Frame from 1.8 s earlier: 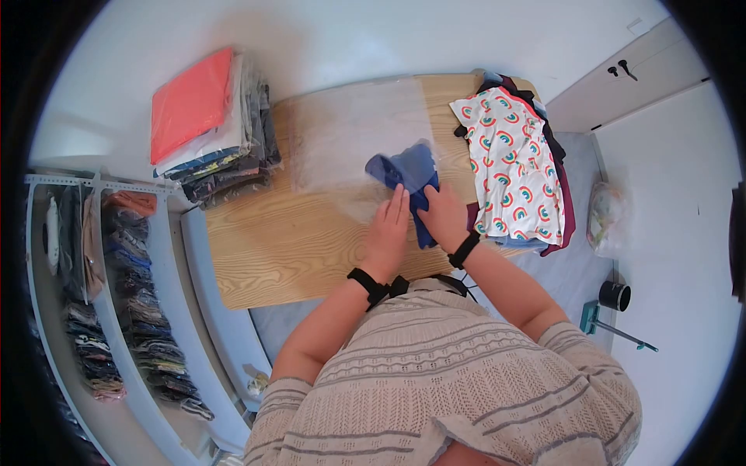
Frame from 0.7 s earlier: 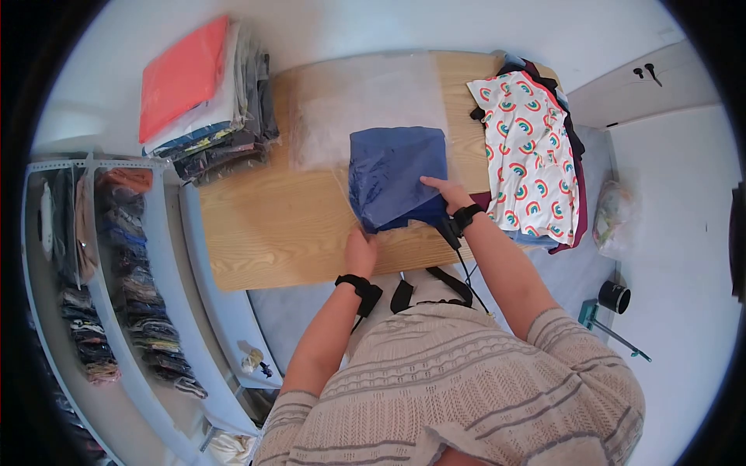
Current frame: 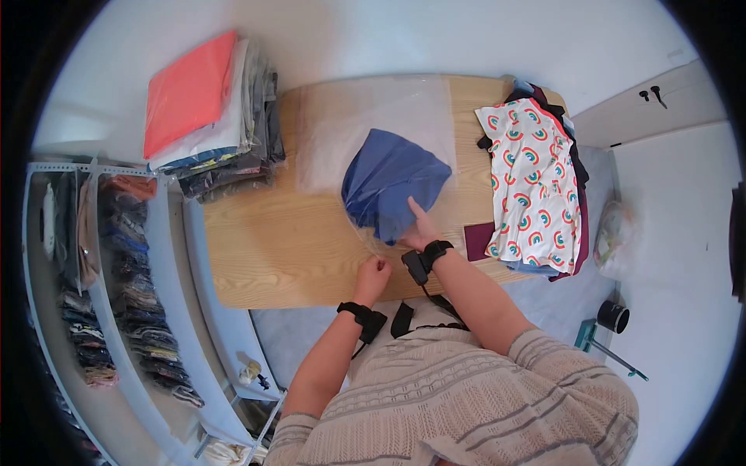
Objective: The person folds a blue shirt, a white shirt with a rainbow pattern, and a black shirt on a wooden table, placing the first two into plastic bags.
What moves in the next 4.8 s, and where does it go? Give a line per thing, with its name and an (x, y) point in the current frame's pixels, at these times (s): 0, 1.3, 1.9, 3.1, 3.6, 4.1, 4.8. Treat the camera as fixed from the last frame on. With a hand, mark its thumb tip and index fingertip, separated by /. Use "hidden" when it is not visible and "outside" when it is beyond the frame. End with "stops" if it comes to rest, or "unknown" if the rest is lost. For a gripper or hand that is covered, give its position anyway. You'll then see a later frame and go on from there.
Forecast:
blue shirt: (393, 184) (403, 165) (401, 167) (395, 194) stops
clear plastic bag: (390, 192) (408, 190) (407, 194) (399, 221) stops
left hand: (388, 264)/(386, 265) (396, 281)/(392, 282) (381, 282)/(380, 285) (356, 250)/(356, 252) (354, 243)/(353, 250) (352, 244)/(352, 246) (349, 276)/(359, 258)
right hand: (409, 199)/(396, 201) (400, 199)/(400, 201) (399, 261)/(397, 240) (451, 226)/(451, 230) (444, 231)/(450, 237) (445, 236)/(447, 238) (461, 253)/(451, 239)

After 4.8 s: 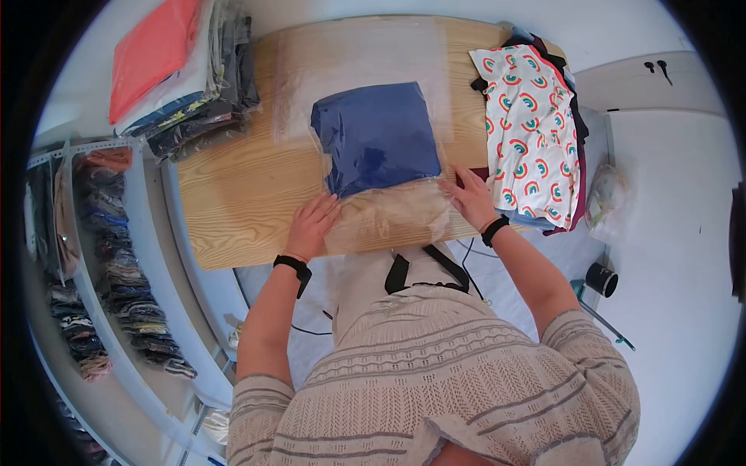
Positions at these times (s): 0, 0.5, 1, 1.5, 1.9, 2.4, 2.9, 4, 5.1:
blue shirt: (375, 137) (369, 138) (369, 138) (369, 138) (369, 138) (369, 138) (369, 138) (369, 138) (378, 103)
clear plastic bag: (380, 164) (380, 166) (378, 159) (375, 146) (369, 137) (368, 123) (369, 120) (368, 122) (382, 108)
left hand: (330, 224)/(340, 204) (327, 220)/(332, 203) (320, 203)/(323, 206) (315, 176)/(319, 195) (317, 166)/(307, 159) (373, 146)/(366, 116) (373, 145)/(366, 116) (370, 138)/(365, 104) (306, 109)/(320, 86)
right hand: (453, 198)/(442, 182) (453, 199)/(445, 182) (449, 180)/(448, 181) (453, 154)/(454, 155) (387, 156)/(388, 132) (382, 137)/(380, 114) (382, 137)/(379, 113) (382, 127)/(378, 106) (444, 109)/(440, 87)

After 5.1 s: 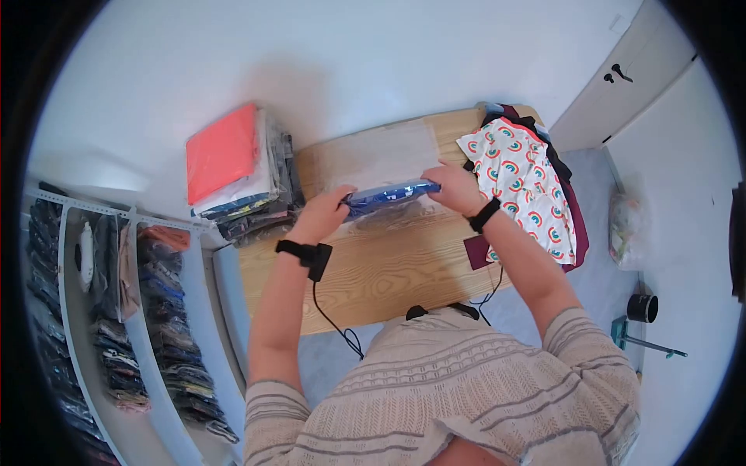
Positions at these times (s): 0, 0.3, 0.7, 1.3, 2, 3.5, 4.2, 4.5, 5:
blue shirt: (390, 197) (390, 254) (395, 268) (390, 269) (236, 203) (218, 156) stops
clear plastic bag: (390, 199) (389, 254) (394, 269) (389, 270) (235, 203) (218, 156) stops
left hand: (343, 204)/(350, 189) (344, 238)/(348, 226) (347, 283)/(339, 280) (356, 283)/(355, 283) (190, 232)/(189, 232) (213, 155)/(203, 135) (322, 329)/(316, 309) (332, 322)/(323, 306) (333, 345)/(319, 330)
right hand: (431, 192)/(425, 178) (426, 217)/(420, 201) (440, 247)/(444, 246) (424, 256)/(427, 259) (281, 180)/(280, 177) (247, 199)/(231, 177) (501, 235)/(500, 232) (516, 211)/(517, 203) (531, 173)/(532, 169)

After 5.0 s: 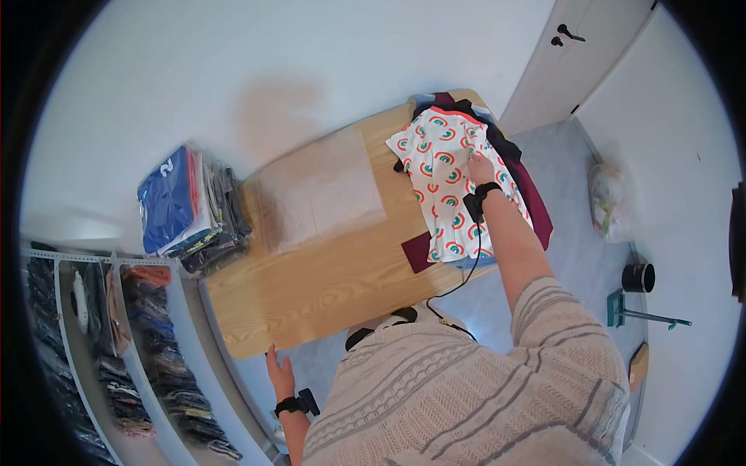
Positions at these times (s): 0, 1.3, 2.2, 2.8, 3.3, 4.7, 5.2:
white rainbow-pattern shirt: (455, 181) (341, 297) (279, 311) (248, 291) (241, 270) (322, 242) (330, 247)
left hand: (286, 360)/(272, 347) (262, 280)/(265, 271) (214, 324)/(208, 314) (175, 299)/(170, 291) (156, 280)/(156, 273) (290, 164)/(290, 154) (284, 306)/(275, 295)
right hand: (467, 160)/(470, 155) (435, 329)/(427, 310) (310, 282)/(305, 277) (289, 242)/(273, 208) (304, 171)/(313, 156) (385, 276)/(385, 273) (410, 279)/(411, 274)

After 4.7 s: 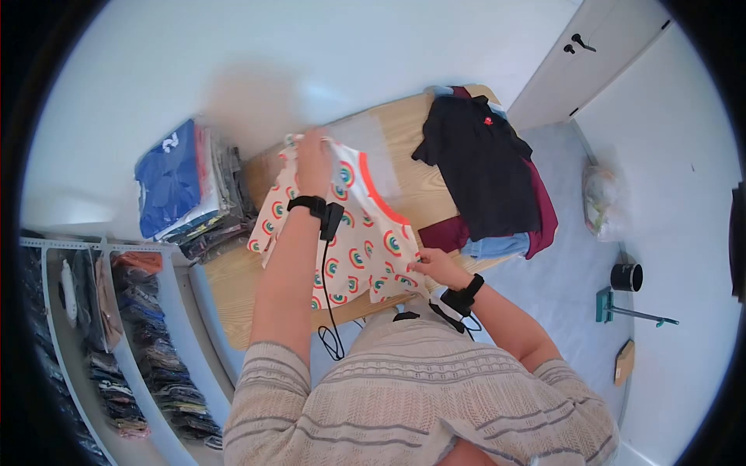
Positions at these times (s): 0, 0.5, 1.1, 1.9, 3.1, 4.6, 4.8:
white rainbow-pattern shirt: (344, 227) (342, 233) (332, 242) (340, 250) (334, 231) (332, 214) (335, 215)
left hand: (317, 144)/(318, 133) (294, 295)/(284, 284) (301, 300)/(302, 299) (315, 330)/(318, 332) (307, 301)/(300, 289) (352, 218)/(350, 203) (374, 214)/(372, 204)
right hand: (409, 264)/(408, 261) (427, 267)/(427, 263) (438, 253)/(437, 256) (441, 262)/(439, 264) (423, 228)/(427, 223) (422, 234)/(425, 228) (421, 232)/(428, 230)

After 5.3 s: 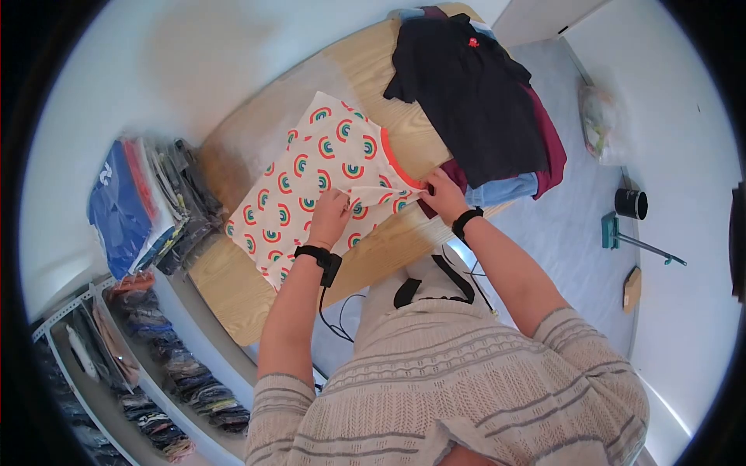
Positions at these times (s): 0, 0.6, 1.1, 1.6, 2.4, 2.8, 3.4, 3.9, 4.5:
white rainbow-pattern shirt: (317, 186) (315, 194) (319, 195) (315, 193) (317, 193) (317, 194) (311, 204) (297, 213) (297, 209)
left hand: (348, 208)/(346, 203) (364, 193)/(359, 178) (357, 228)/(365, 217) (339, 205)/(343, 192) (343, 201)/(340, 204) (356, 223)/(352, 206) (298, 283)/(279, 273) (280, 293)/(269, 280) (227, 226)/(220, 212)
right hand: (423, 193)/(426, 187) (422, 194)/(424, 186) (424, 194)/(425, 188) (424, 195)/(424, 188) (424, 194)/(425, 188) (431, 195)/(425, 188) (415, 196)/(417, 182) (410, 202)/(411, 193) (334, 116)/(326, 104)

